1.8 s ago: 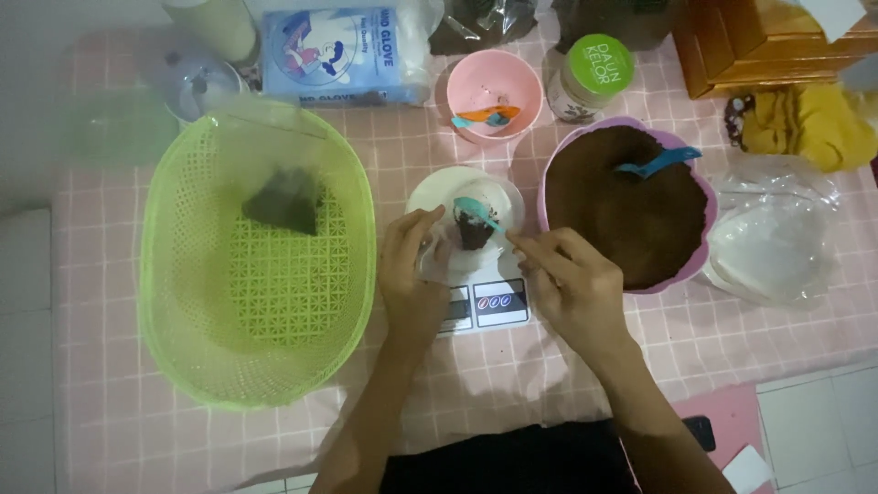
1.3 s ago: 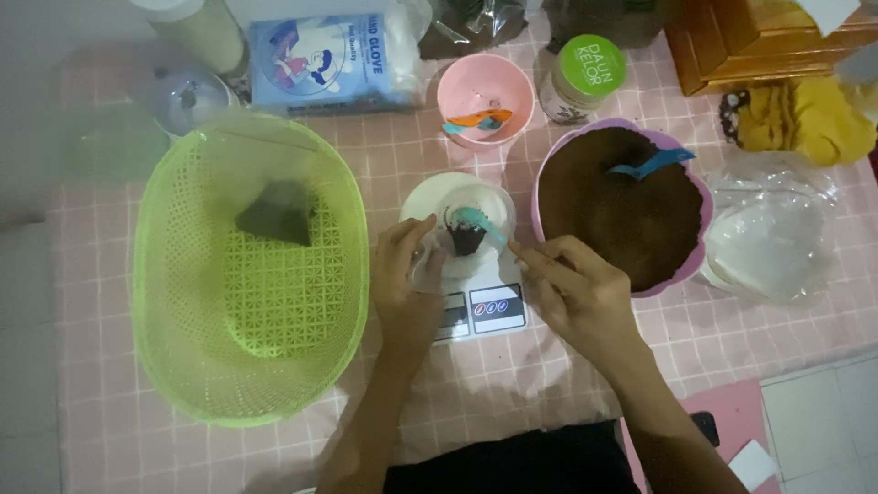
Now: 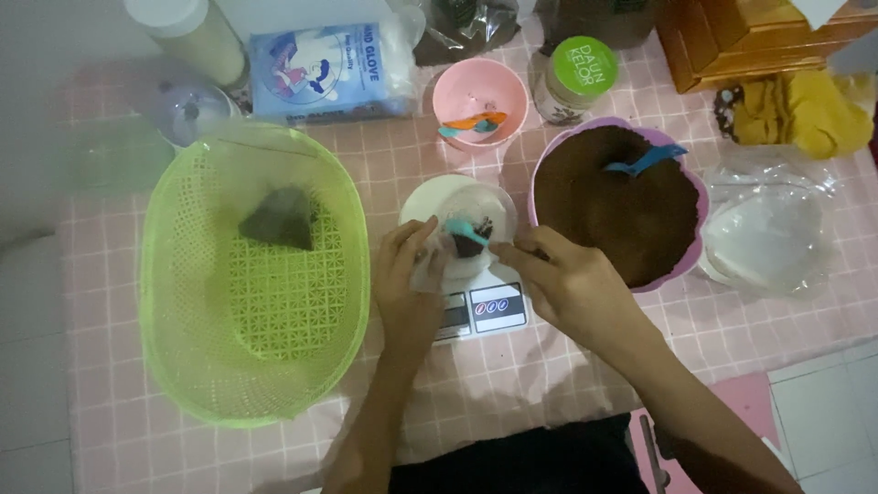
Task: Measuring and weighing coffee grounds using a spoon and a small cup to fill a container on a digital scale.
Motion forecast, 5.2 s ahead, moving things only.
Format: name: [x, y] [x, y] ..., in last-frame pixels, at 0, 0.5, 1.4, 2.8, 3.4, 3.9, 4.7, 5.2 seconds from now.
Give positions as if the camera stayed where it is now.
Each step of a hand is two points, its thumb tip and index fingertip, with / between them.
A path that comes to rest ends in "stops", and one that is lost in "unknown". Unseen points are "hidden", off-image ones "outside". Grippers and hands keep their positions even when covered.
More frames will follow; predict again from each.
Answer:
teal plastic spoon: [480, 240] [508, 234] [488, 258] [494, 262] [460, 292] [462, 285] [437, 286] [514, 234]
small clear plastic pouch: [431, 263] [434, 262] [433, 263] [423, 264] [428, 280] [438, 279] [423, 280] [428, 270]
left hand: [440, 249]/[432, 220] [446, 249]/[432, 221] [447, 246]/[433, 221] [443, 251]/[433, 240] [463, 271]/[430, 244] [463, 268]/[443, 248] [451, 261]/[419, 242] [452, 258]/[416, 232]
right hand: [516, 261]/[494, 254] [528, 266]/[521, 255] [510, 281]/[501, 266] [536, 287]/[522, 270] [486, 304]/[475, 291] [482, 281]/[461, 288] [481, 301]/[457, 302] [537, 248]/[532, 239]

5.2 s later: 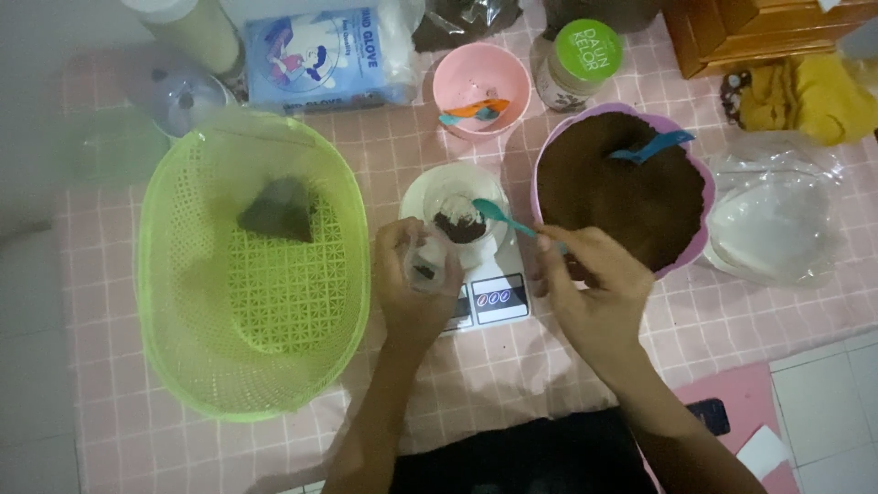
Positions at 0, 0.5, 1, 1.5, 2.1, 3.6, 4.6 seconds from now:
teal plastic spoon: [516, 225] [482, 243] [494, 218] [488, 229] [500, 222] [507, 225] [510, 233]
left hand: [452, 250]/[416, 223] [448, 243]/[416, 207] [455, 241]/[437, 212] [444, 246]/[438, 213] [448, 243]/[442, 217] [445, 237]/[434, 218] [445, 237]/[429, 215]
right hand: [539, 239]/[534, 230] [509, 267]/[501, 258] [524, 242]/[509, 234] [528, 255]/[507, 248] [536, 255]/[517, 248] [526, 256]/[519, 251] [540, 246]/[536, 237]

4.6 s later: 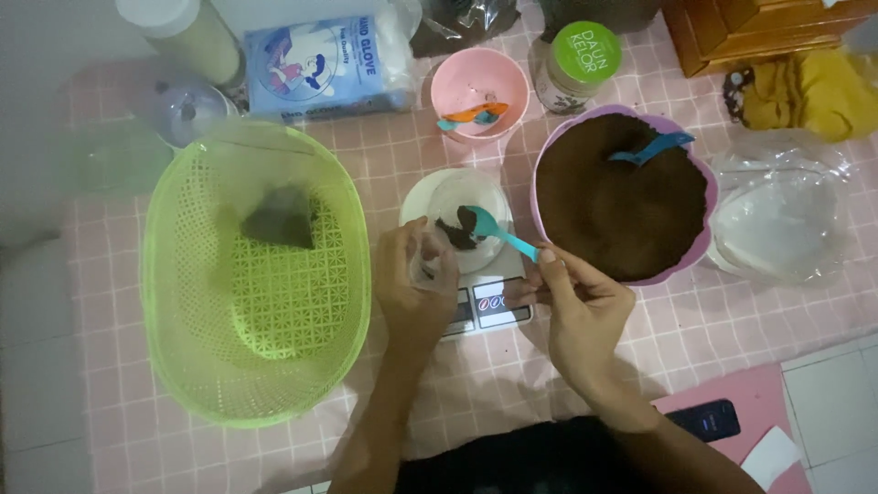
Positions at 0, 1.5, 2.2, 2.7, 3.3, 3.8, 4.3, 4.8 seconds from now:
teal plastic spoon: [509, 239] [511, 236] [486, 237] [485, 229] [485, 239] [508, 231] [485, 250] [477, 242]
left hand: [444, 244]/[427, 222] [448, 250]/[408, 229] [443, 246]/[424, 218] [445, 243]/[438, 224] [440, 244]/[431, 226] [445, 246]/[436, 229] [449, 243]/[439, 230] [450, 245]/[432, 220]
right hand: [539, 251]/[535, 242] [543, 248]/[537, 241] [522, 257]/[507, 251] [521, 255]/[500, 249] [528, 264]/[508, 260] [531, 256]/[522, 248] [502, 271]/[496, 261] [510, 254]/[498, 256]

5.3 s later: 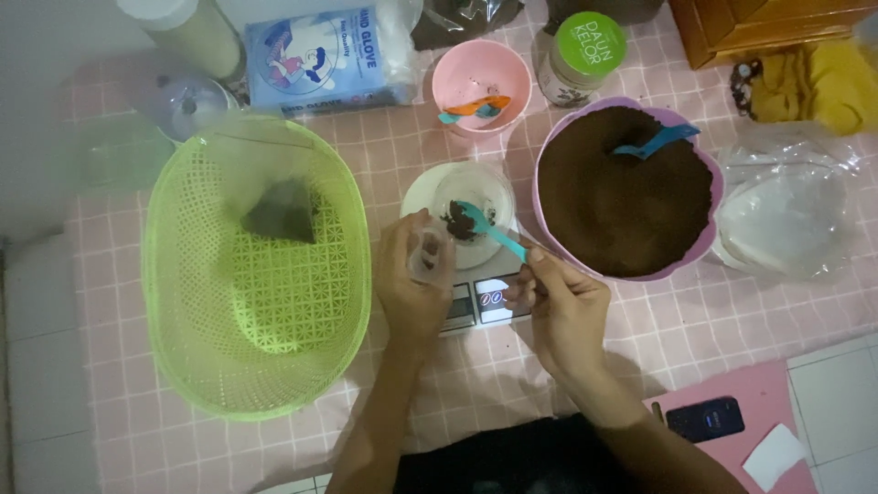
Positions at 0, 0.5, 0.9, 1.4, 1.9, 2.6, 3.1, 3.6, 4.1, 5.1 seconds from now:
teal plastic spoon: [498, 236] [490, 262] [475, 265] [435, 271] [439, 278] [487, 229] [479, 239] [485, 226] [488, 239] [495, 231]
left hand: [448, 237]/[427, 216] [448, 244]/[427, 233] [458, 251]/[421, 230] [454, 255]/[427, 228] [450, 241]/[424, 224] [441, 235]/[416, 220] [441, 239]/[415, 210] [446, 237]/[441, 218] [444, 242]/[442, 219] [450, 241]/[441, 229]
right hand: [534, 256]/[524, 256] [533, 276]/[522, 274] [502, 265]/[496, 257] [459, 286]/[450, 287] [468, 280]/[462, 285] [514, 246]/[507, 241] [516, 254]/[499, 254] [521, 250]/[503, 246] [523, 258]/[509, 258] [530, 265]/[515, 256]

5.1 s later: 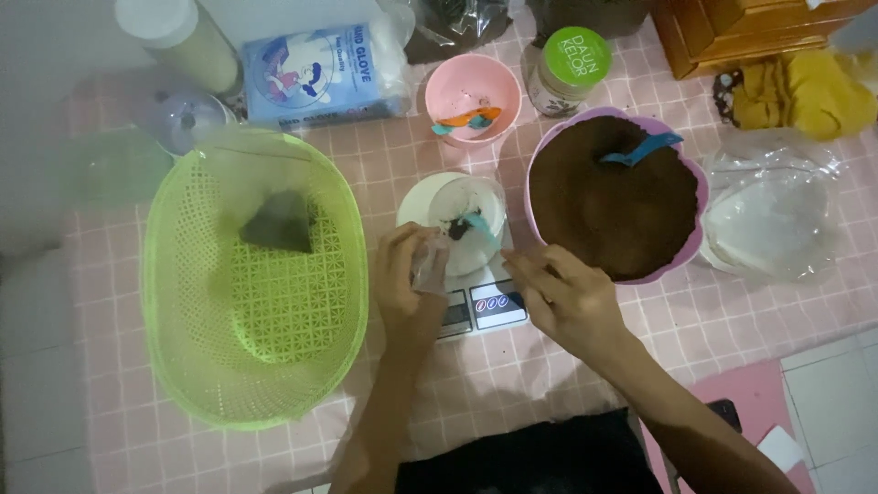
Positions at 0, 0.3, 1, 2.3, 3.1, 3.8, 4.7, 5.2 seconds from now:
teal plastic spoon: [488, 236] [486, 235] [501, 223] [495, 229] [476, 249] [508, 244] [448, 277] [494, 263]
left hand: [445, 247]/[436, 235] [445, 248]/[438, 239] [449, 250]/[440, 240] [442, 248]/[435, 232] [444, 247]/[436, 232] [437, 246]/[422, 227] [448, 253]/[410, 228] [445, 255]/[412, 238]
right hand: [523, 269]/[508, 260] [511, 272]/[501, 258] [515, 259]/[513, 253] [514, 258]/[506, 250] [508, 260]/[501, 269] [544, 256]/[536, 259] [476, 282]/[470, 280] [535, 268]/[523, 262]

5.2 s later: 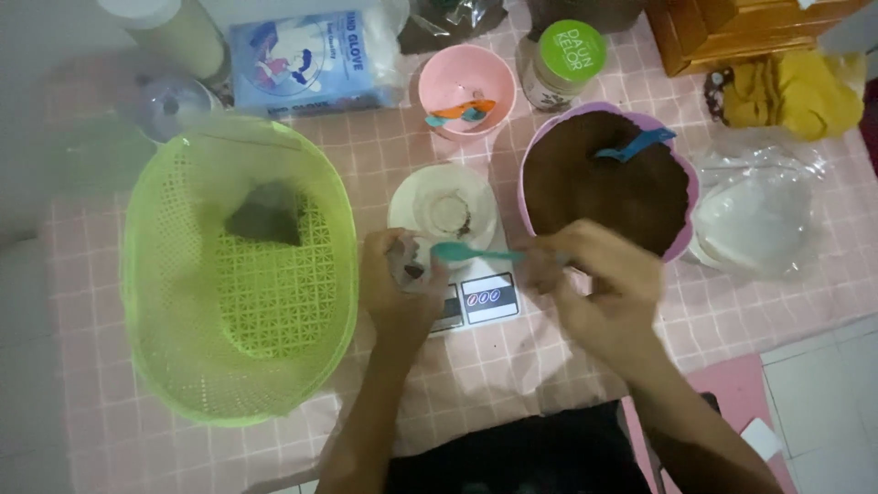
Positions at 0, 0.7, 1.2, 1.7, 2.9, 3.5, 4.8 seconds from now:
teal plastic spoon: [488, 255] [657, 196] [669, 194] [669, 194] [669, 194] hidden hidden
small clear plastic pouch: [414, 263] [414, 258] [415, 269] [419, 275] [526, 261] [584, 184] [603, 179]
clear plastic cup: [451, 209] [451, 209] [454, 211] [445, 214] [676, 179] [677, 174] [688, 154]
left hand: [438, 247]/[405, 229] [438, 246]/[406, 227] [434, 250]/[410, 235] [446, 247]/[411, 233] [553, 265]/[538, 232] [603, 207]/[583, 156] [633, 198]/[630, 150]
right hand: [531, 259]/[518, 254] [671, 170]/[693, 156] [446, 277]/[458, 176] [445, 270]/[444, 171] [656, 232]/[710, 119] [675, 231]/[686, 123] [701, 206]/[713, 94]

